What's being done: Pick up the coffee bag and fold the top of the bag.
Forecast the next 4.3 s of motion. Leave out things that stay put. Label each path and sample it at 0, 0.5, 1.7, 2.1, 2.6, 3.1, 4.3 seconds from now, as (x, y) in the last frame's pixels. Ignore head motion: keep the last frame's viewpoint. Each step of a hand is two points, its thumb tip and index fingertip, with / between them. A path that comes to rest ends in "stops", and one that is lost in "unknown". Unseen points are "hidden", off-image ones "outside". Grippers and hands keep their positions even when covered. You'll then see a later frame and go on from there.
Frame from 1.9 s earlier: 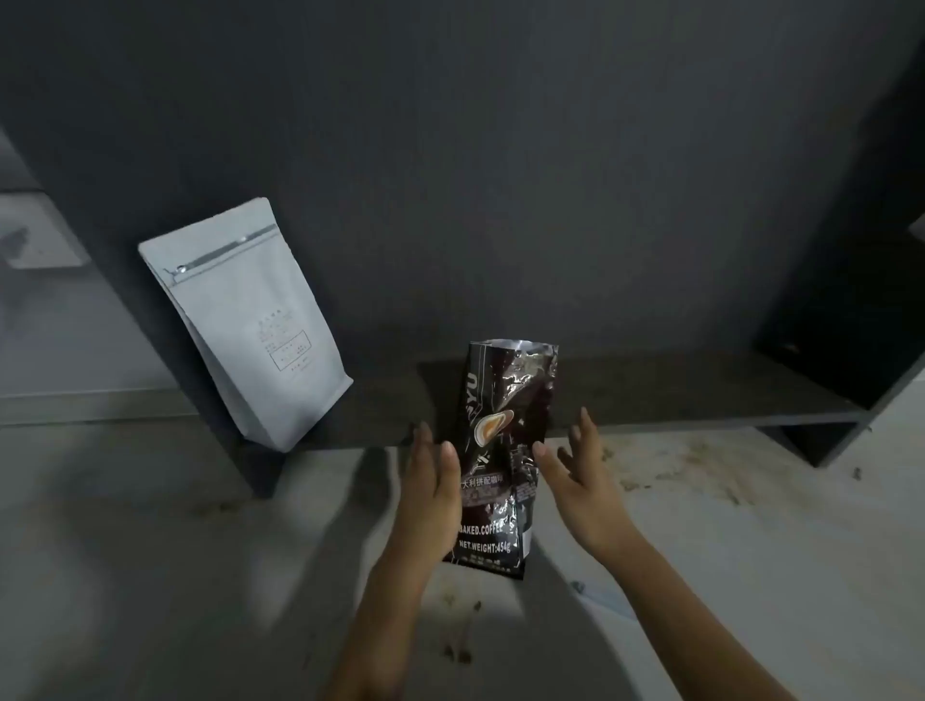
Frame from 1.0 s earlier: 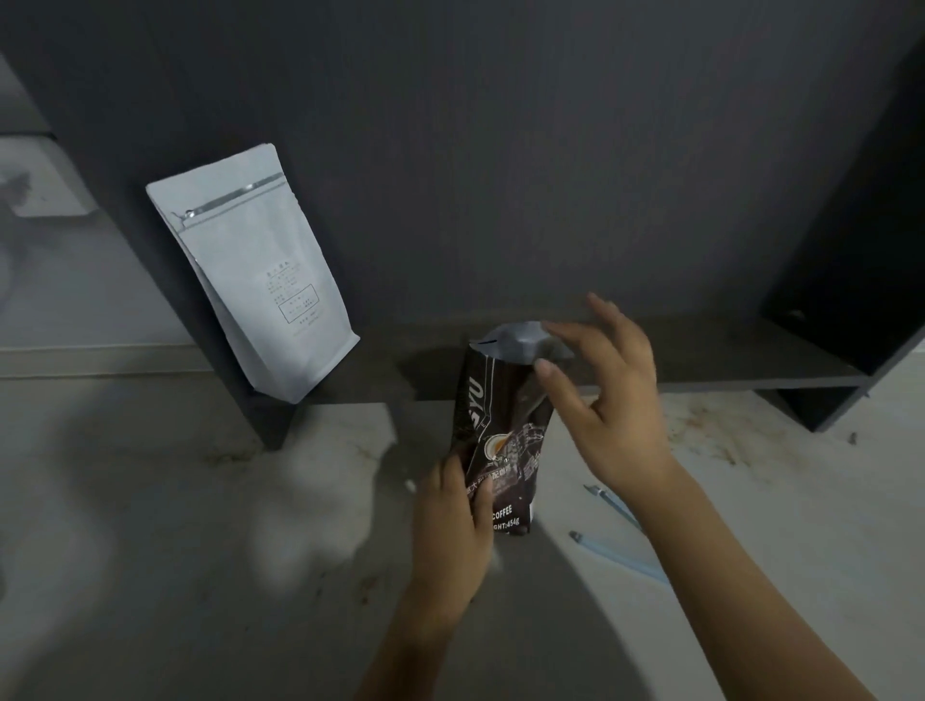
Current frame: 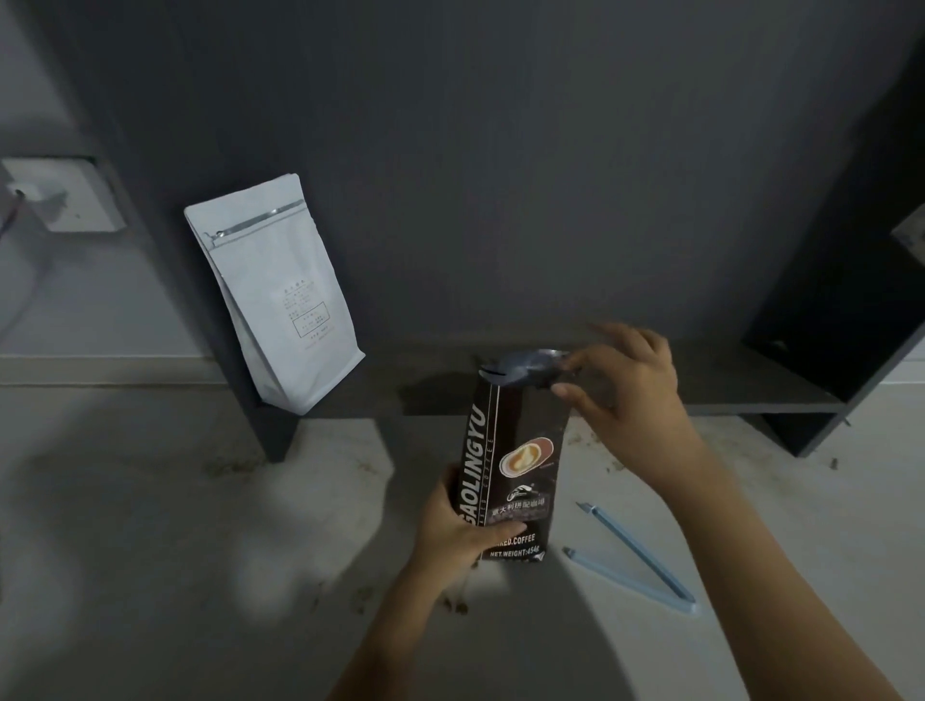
dark brown coffee bag: (513, 458) (508, 461) (508, 502) (504, 521) (504, 510) (504, 526) (504, 528)
left hand: (521, 530)/(480, 472) (508, 525)/(471, 471) (508, 477)/(496, 451) (496, 466)/(499, 454) (453, 447)/(471, 428) (439, 447)/(465, 457) (503, 483)/(489, 453)
right hand: (556, 387)/(563, 371) (547, 441)/(574, 337) (516, 474)/(520, 454) (522, 465)/(515, 450) (551, 432)/(536, 421) (571, 434)/(552, 461) (529, 500)/(528, 457)

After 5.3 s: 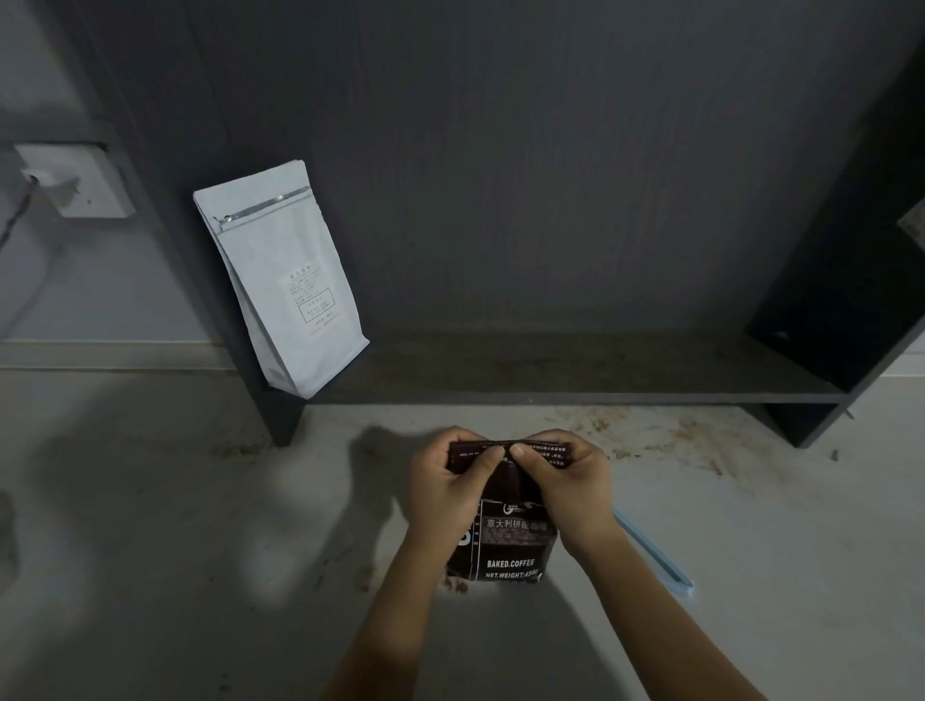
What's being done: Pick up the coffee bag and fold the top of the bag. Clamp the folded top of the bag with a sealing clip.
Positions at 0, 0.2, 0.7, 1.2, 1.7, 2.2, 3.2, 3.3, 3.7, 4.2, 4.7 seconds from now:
light blue sealing clip: (647, 548) (647, 548) (647, 548) (647, 548) (647, 548) (647, 548) (601, 525) (600, 522) (615, 429) (558, 447) (507, 478)
left hand: (503, 444)/(489, 450) (497, 449)/(499, 455) (487, 441)/(502, 447) (468, 453)/(464, 466) (469, 452)/(467, 461) (522, 493)/(505, 463) stops
right hand: (510, 448)/(514, 450) (514, 449)/(518, 453) (554, 435)/(519, 460) (554, 441)/(544, 479) (553, 439)/(547, 476) (567, 441)/(556, 482) (619, 557)/(611, 540) (608, 548)/(600, 537) (624, 470)/(622, 453) (573, 471)/(578, 448) (530, 486)/(550, 441)

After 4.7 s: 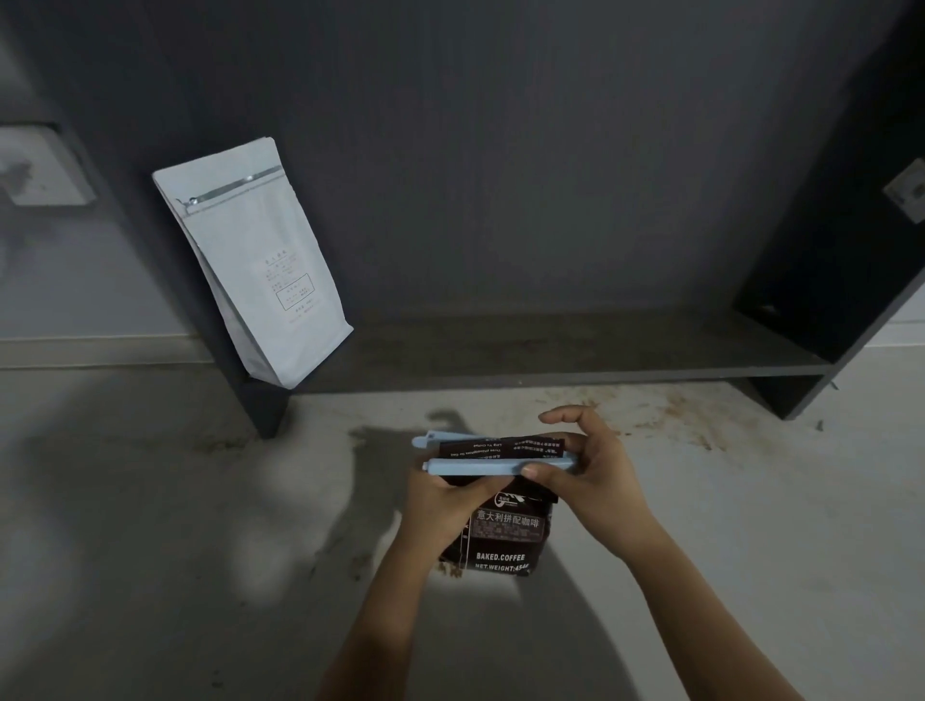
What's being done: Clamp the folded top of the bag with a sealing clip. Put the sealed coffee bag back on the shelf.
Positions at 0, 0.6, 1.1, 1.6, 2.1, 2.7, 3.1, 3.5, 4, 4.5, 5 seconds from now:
dark brown coffee bag: (499, 507) (498, 510) (493, 508) (491, 509) (491, 511) (491, 514) (491, 511) (492, 505) (495, 498) (484, 446) (421, 315)
light blue sealing clip: (496, 463) (488, 464) (483, 462) (463, 463) (471, 465) (465, 469) (479, 468) (488, 463) (487, 456) (471, 413) (400, 278)
left hand: (512, 472)/(498, 449) (514, 473)/(500, 453) (457, 453)/(464, 455) (447, 459)/(453, 453) (461, 458)/(457, 454) (457, 457)/(459, 458) (452, 462)/(448, 458) (467, 473)/(464, 460) (495, 533)/(473, 479) (474, 492)/(457, 431) (430, 361)/(389, 311)
right hand: (521, 469)/(540, 423) (513, 461)/(535, 442) (518, 453)/(533, 430) (467, 449)/(484, 443) (468, 464)/(489, 458) (470, 465)/(487, 463) (488, 468)/(498, 404) (531, 484)/(529, 468) (512, 559)/(509, 475) (504, 497)/(500, 422) (461, 344)/(475, 287)

